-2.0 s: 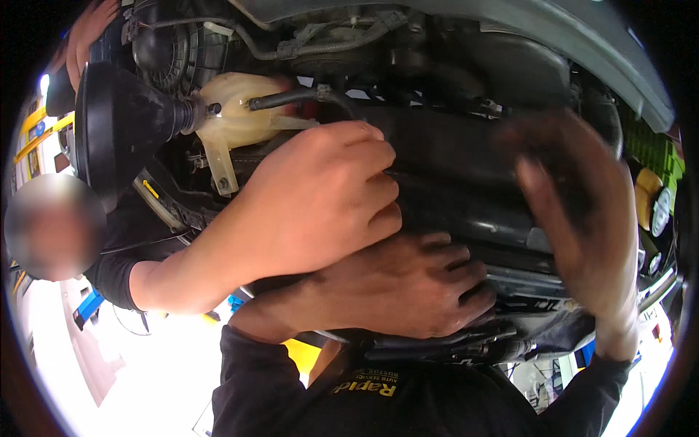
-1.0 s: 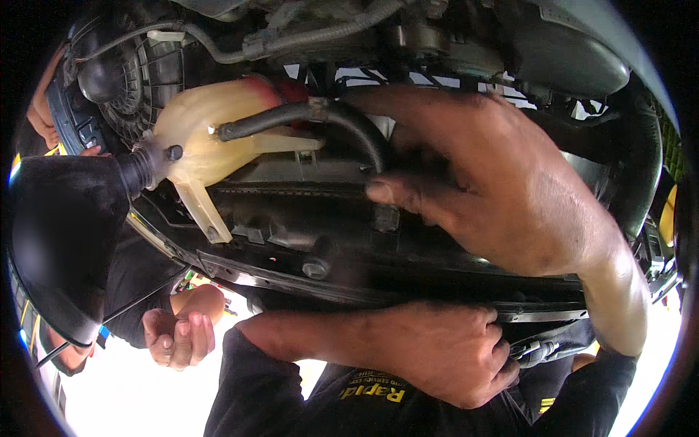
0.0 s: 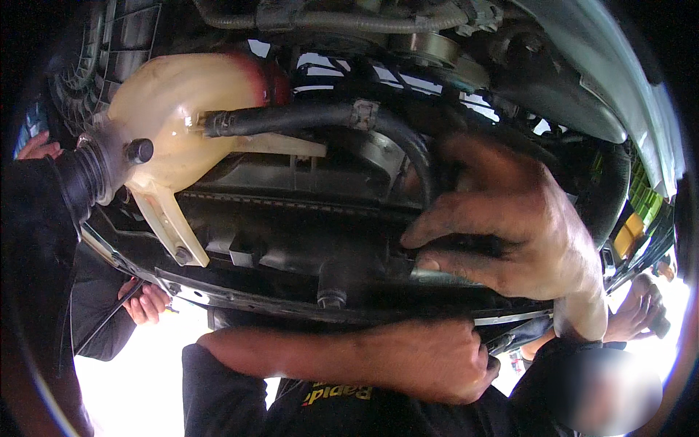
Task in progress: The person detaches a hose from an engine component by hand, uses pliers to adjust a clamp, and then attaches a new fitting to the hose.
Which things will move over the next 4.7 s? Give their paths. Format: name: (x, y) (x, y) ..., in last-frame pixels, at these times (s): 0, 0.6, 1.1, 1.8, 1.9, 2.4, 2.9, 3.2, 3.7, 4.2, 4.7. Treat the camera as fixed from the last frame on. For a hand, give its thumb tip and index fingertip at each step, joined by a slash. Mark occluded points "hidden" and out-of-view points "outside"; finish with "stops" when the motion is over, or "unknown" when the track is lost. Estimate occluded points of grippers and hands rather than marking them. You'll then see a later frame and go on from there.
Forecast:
black rubber hose with clamps: (384, 121) (387, 120) (375, 123) (371, 126) (371, 127) (367, 130) (368, 138) (373, 137) (373, 133) (380, 122) (385, 119)
left hand: (478, 374)/(479, 355) (473, 375)/(471, 362) (469, 370)/(463, 358) (466, 368)/(466, 351) (465, 367)/(467, 351) (462, 365)/(459, 350) (458, 364)/(453, 352) (459, 361)/(452, 353) (456, 365)/(451, 352) (453, 361)/(454, 342) (452, 355)/(449, 342)
right hand: (441, 262)/(418, 234) (445, 250)/(430, 232) (416, 230)/(410, 208) (414, 235)/(408, 219) (413, 236)/(402, 214) (413, 225)/(398, 178) (400, 241)/(401, 195) (400, 246)/(399, 209) (412, 206)/(422, 127) (399, 214)/(415, 195) (429, 143)/(452, 176)

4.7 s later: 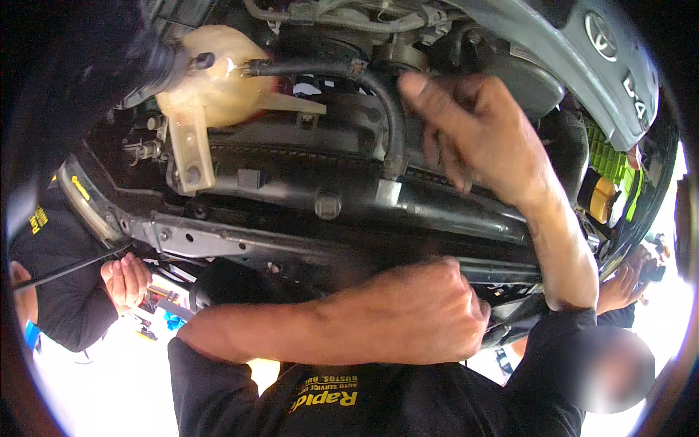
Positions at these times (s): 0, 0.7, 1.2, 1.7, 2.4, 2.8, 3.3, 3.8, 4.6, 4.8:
black rubber hose with clamps: (368, 76) (368, 76) (368, 76) (368, 76) (375, 72) (387, 81) (385, 76) (361, 64) stops
left hand: (451, 326)/(445, 310) (448, 297)/(439, 288) (445, 288)/(444, 275) (449, 288)/(445, 277) (452, 288)/(445, 277) (448, 291)/(443, 280) (449, 290)/(443, 281) (446, 290)/(440, 282) (449, 293)/(443, 284) (450, 294)/(443, 285)
right hand: (402, 93)/(424, 135) (417, 42)/(430, 47) (415, 36)/(424, 40) (394, 54)/(409, 49) (387, 73)/(362, 84) (383, 73)/(357, 89) (385, 69)/(361, 88) (361, 73)/(351, 83) (348, 76)/(367, 75) (357, 90)/(360, 95)

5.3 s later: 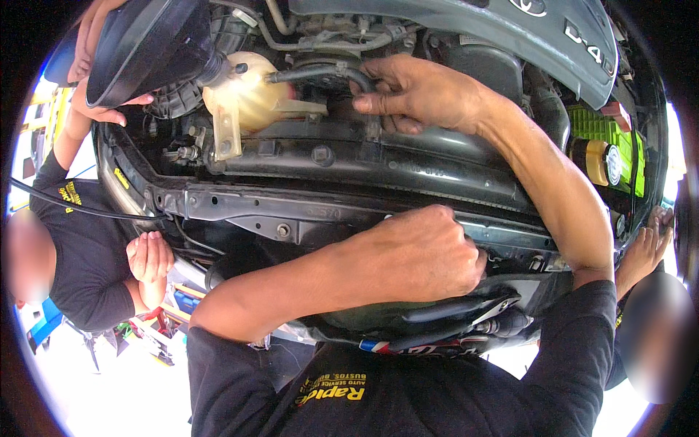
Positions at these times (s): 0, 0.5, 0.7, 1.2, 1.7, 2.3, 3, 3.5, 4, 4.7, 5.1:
right hand: (351, 112)/(356, 105) (351, 116)/(366, 111) (351, 118)/(364, 112) (357, 99)/(380, 114) (373, 64)/(399, 81) (391, 72)/(414, 75) stops

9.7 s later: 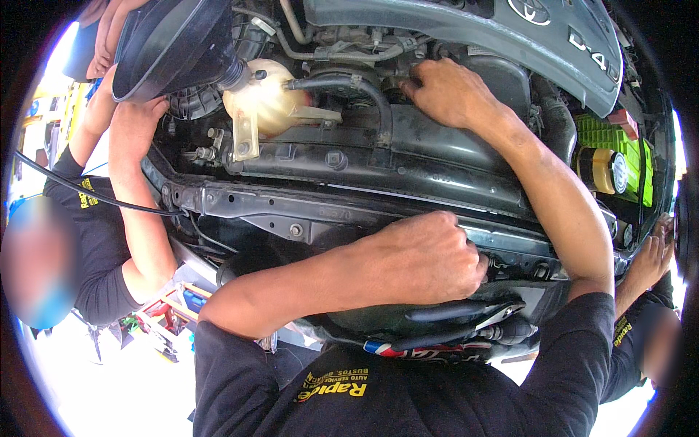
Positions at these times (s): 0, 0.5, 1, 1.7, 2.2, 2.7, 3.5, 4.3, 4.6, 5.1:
right hand: (409, 84)/(426, 84) (408, 84)/(426, 82) (409, 85)/(426, 82) (413, 86)/(423, 82) (404, 84)/(425, 83) (403, 81)/(424, 82) (350, 87)/(364, 76) (297, 79)/(322, 101) (302, 91)/(316, 71) (304, 84)/(331, 93)

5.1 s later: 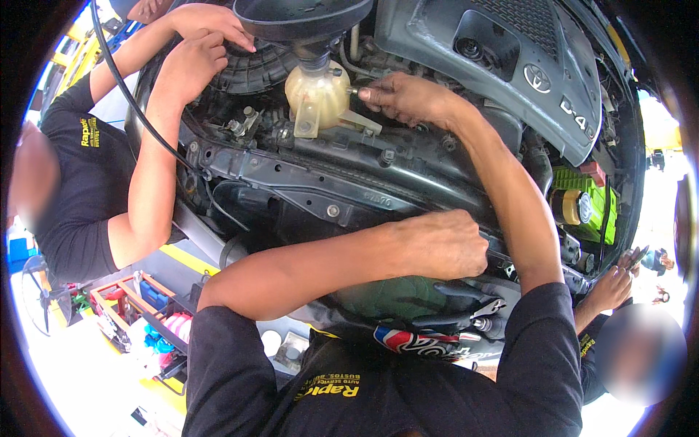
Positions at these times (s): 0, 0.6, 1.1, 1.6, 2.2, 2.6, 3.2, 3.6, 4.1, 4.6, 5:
black rubber hose with clamps: (413, 107) (481, 117) (509, 119) (502, 277) (466, 312) (458, 317) (438, 335) (437, 352) (335, 352) (345, 332) (430, 334)
blue-handled pliers: (475, 306) (475, 306) (475, 306) (475, 306) (475, 306) (475, 306) (475, 306) (475, 306) (475, 306) (535, 284) outside
left hand: (465, 266)/(458, 259) (472, 260)/(462, 251) (528, 231)/(550, 200) (509, 362)/(521, 356) (459, 359)/(485, 362) (451, 364)/(474, 364) (460, 380)/(476, 375) (467, 408)/(476, 375) (358, 400)/(407, 364) (380, 357)/(421, 341) (473, 374)/(477, 348)
right hand: (361, 93)/(375, 108) (439, 74)/(438, 101) (545, 86)/(518, 88) (568, 302)/(572, 272) (470, 392)/(499, 392) (464, 395)/(492, 392) (474, 402)/(489, 394) (465, 404)/(483, 396) (489, 322)/(509, 307) (515, 294)/(540, 275) outside

